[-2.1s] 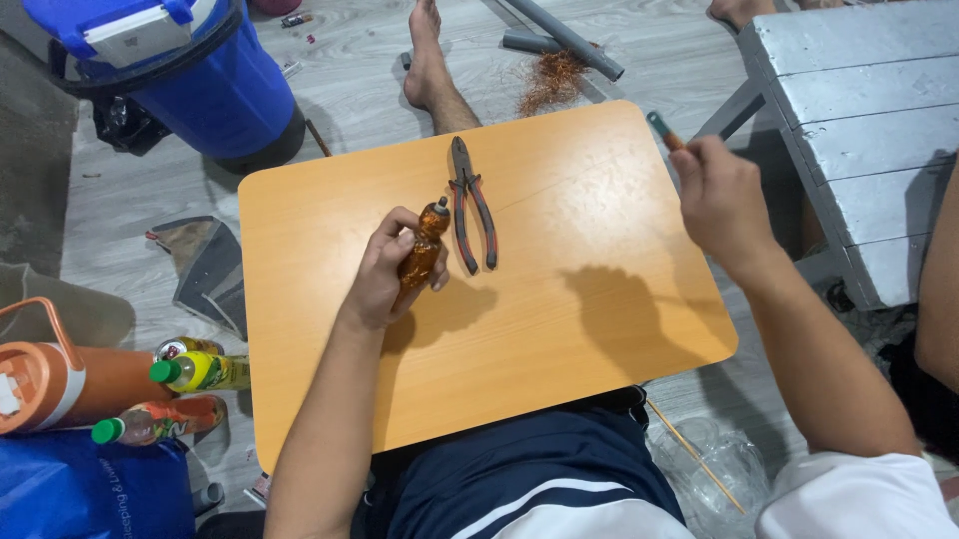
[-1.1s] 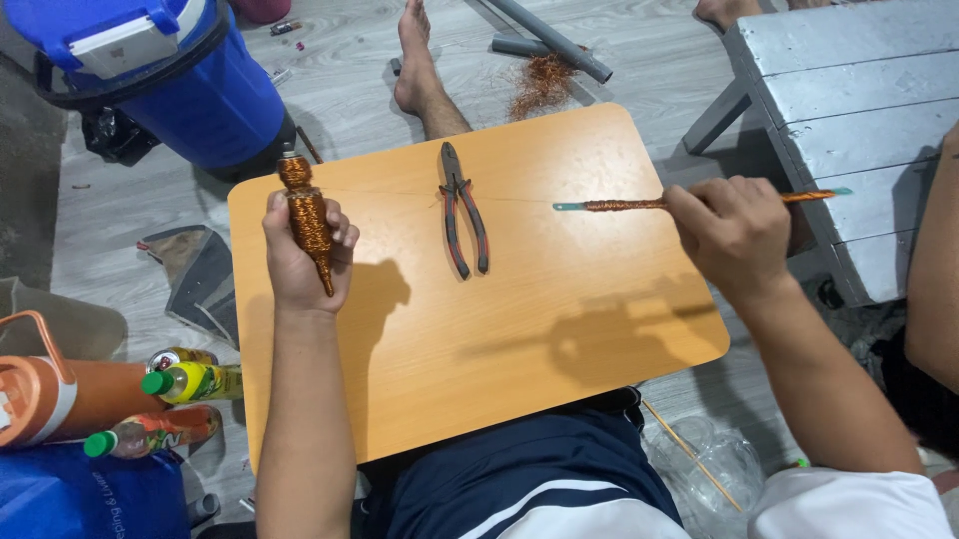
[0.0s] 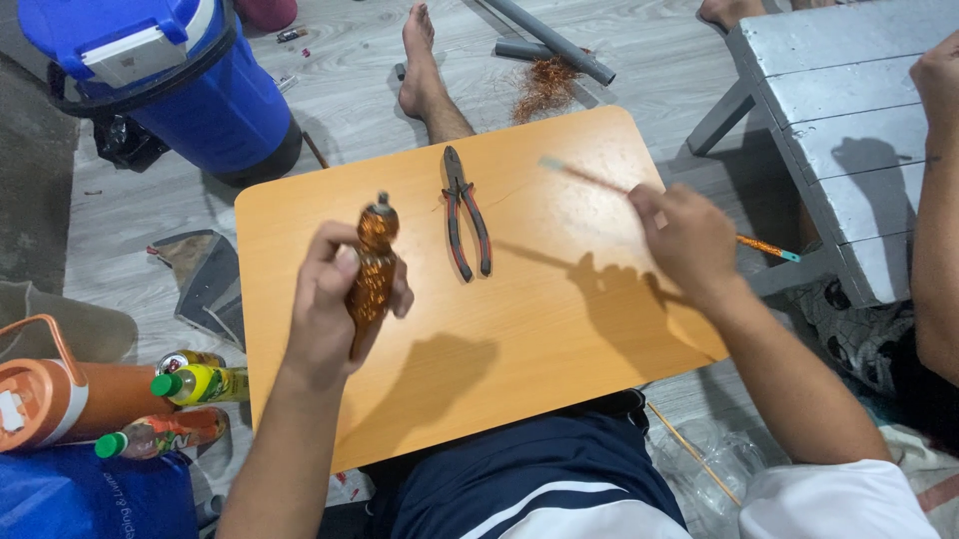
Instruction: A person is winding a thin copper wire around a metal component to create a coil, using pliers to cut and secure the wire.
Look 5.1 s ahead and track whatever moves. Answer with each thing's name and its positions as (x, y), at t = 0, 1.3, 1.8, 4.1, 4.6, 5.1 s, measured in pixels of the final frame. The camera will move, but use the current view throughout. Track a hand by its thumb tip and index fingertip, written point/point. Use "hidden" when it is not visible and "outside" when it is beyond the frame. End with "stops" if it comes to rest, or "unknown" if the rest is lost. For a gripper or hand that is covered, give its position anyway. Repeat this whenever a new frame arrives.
copper wire coil on a metal core: (372, 274) (417, 338) (258, 271) hidden hidden hidden
teal saw blade wrapped in copper wire: (670, 210) (780, 93) (748, 299) (892, 242) (872, 215) (875, 193)
left hand: (354, 250)/(362, 244) (416, 324)/(420, 331) (240, 237)/(260, 237) unknown
right hand: (633, 201)/(634, 201) (788, 105)/(757, 138) (755, 294)/(764, 316) (886, 207)/(913, 259) (887, 164)/(886, 207) (904, 139)/(879, 188)

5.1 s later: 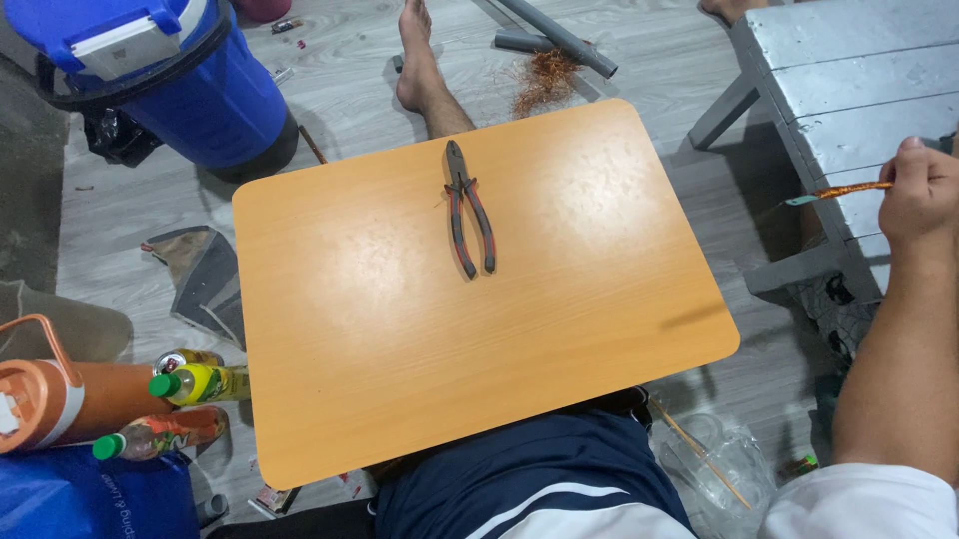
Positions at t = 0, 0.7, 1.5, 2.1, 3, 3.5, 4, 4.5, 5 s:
copper wire coil on a metal core: hidden hidden (182, 327) (437, 230) (410, 217) (413, 226) (416, 238) (429, 242) (426, 243)
teal saw blade wrapped in copper wire: (884, 186) (818, 135) (750, 329) (737, 369) stops
left hand: outside outside (151, 323)/(164, 278) (427, 220)/(427, 226) (403, 211)/(406, 210) (389, 205)/(408, 203) (394, 214)/(411, 218) (410, 221)/(421, 219) (404, 224)/(415, 225)
right hand: (910, 129)/(883, 179) (842, 105)/(817, 172) (755, 334)/(749, 349) (790, 296)/(788, 325) (468, 229)/(457, 229) (454, 235)/(442, 235) (452, 248)/(446, 261) (465, 278)/(466, 293) (475, 252)/(476, 271)

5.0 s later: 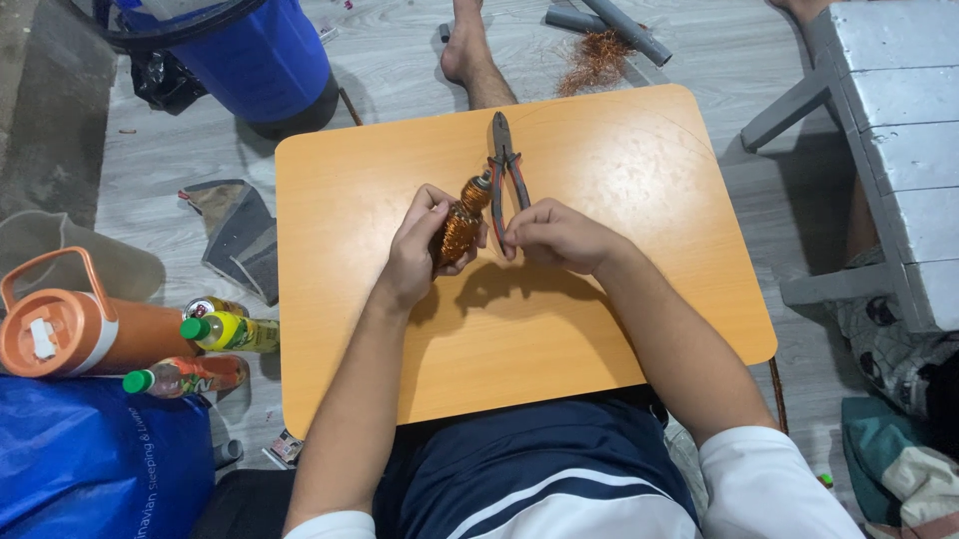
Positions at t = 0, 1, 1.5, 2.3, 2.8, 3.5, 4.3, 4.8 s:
copper wire coil on a metal core: (463, 225) (471, 218) (467, 222) (486, 284) (483, 279) (447, 219) (469, 232) (417, 198)
left hand: (444, 203)/(453, 205) (460, 208)/(461, 215) (454, 197)/(463, 207) (487, 266)/(483, 275) (484, 267)/(479, 273) (437, 198)/(457, 193) (463, 214)/(475, 207) (396, 177)/(416, 168)
right hand: (510, 239)/(509, 258) (498, 228)/(490, 235) (483, 254)/(477, 270) (496, 266)/(505, 283) (500, 251)/(498, 269) (492, 243)/(471, 247) (518, 196)/(507, 192) (539, 182)/(529, 187)

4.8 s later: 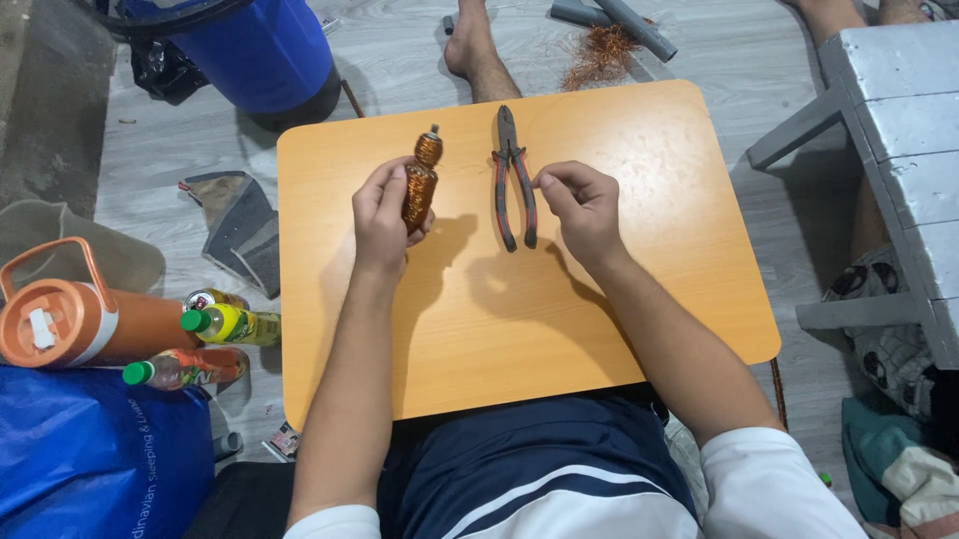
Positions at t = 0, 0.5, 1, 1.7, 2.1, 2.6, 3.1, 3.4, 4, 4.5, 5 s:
copper wire coil on a metal core: (420, 190) (404, 187) (425, 200) (462, 222) (462, 217) (473, 207) (479, 208) (479, 210) (471, 205) (443, 205) (454, 230)
left hand: (399, 169)/(419, 160) (386, 167)/(406, 159) (405, 173)/(415, 180) (455, 194)/(465, 195) (452, 188)/(446, 204) (464, 191)/(460, 194) (467, 201)/(462, 198) (472, 205)/(464, 199) (481, 207)/(478, 201) (437, 191)/(449, 190) (452, 244)/(478, 220)
right hand: (542, 175)/(532, 180) (540, 178)/(528, 180) (558, 179)/(548, 184) (604, 160)/(610, 124) (594, 136)/(594, 97) (516, 191)/(523, 153) (499, 210)/(501, 202) (501, 212)/(497, 210) (495, 222)/(492, 221) (601, 156)/(566, 190) (591, 152)/(569, 187)

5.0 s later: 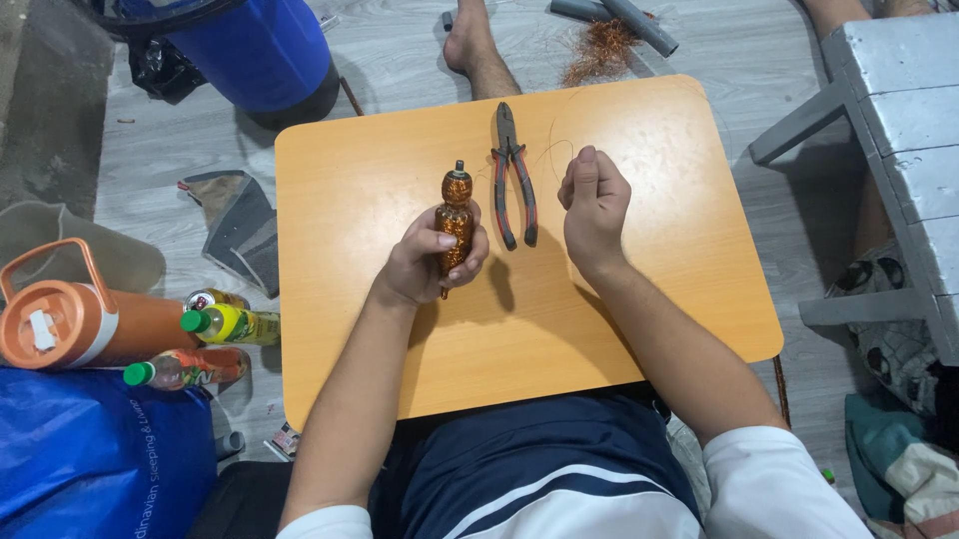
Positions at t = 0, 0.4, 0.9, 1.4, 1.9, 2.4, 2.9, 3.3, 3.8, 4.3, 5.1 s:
copper wire coil on a metal core: (454, 229) (459, 240) (460, 229) (463, 221) (461, 230) (452, 230) (490, 245) (472, 225) (489, 268) (438, 201) (445, 206)
left hand: (452, 243)/(478, 219) (456, 256)/(484, 237) (467, 235)/(483, 215) (481, 233)/(473, 216) (480, 247)/(473, 228) (455, 242)/(474, 221) (501, 263)/(485, 241) (489, 246)/(472, 228) (495, 290)/(491, 258) (451, 202)/(446, 193) (465, 220)/(447, 190)
right hand: (593, 149)/(571, 185) (594, 150)/(569, 181) (572, 164)/(577, 125) (506, 211)/(509, 210) (581, 144)/(571, 173) (566, 176)/(564, 195) (588, 189)/(569, 193) (650, 106)/(629, 102) (613, 130)/(595, 130) (589, 235)/(568, 232) (531, 295)/(517, 300)

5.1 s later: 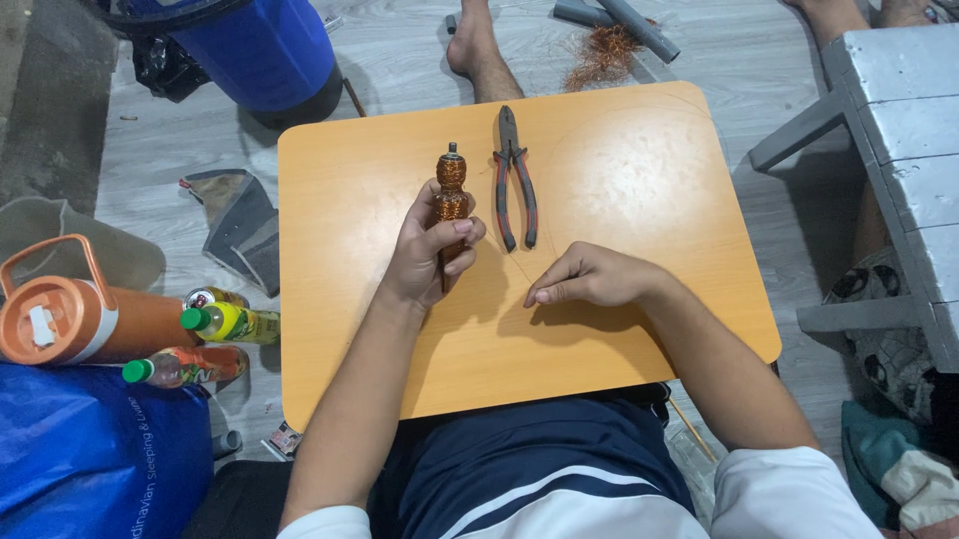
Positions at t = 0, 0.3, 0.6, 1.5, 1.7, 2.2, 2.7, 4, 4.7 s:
copper wire coil on a metal core: (451, 208) (458, 210) (465, 202) (444, 188) (445, 188) (441, 191) (456, 197) (496, 232) (504, 247)
left hand: (470, 223)/(453, 193) (460, 208)/(467, 194) (454, 190)/(470, 193) (433, 172)/(451, 181) (434, 173)/(450, 175) (450, 190)/(458, 180) (432, 177)/(471, 181) (482, 205)/(498, 210) (521, 262)/(525, 251)
right hand: (535, 298)/(521, 303) (543, 272)/(528, 281) (550, 257)/(534, 263) (549, 256)/(535, 265) (545, 273)/(529, 285) (539, 277)/(523, 290) (555, 235)/(550, 265) (545, 250)/(533, 257) (538, 252)/(531, 270)

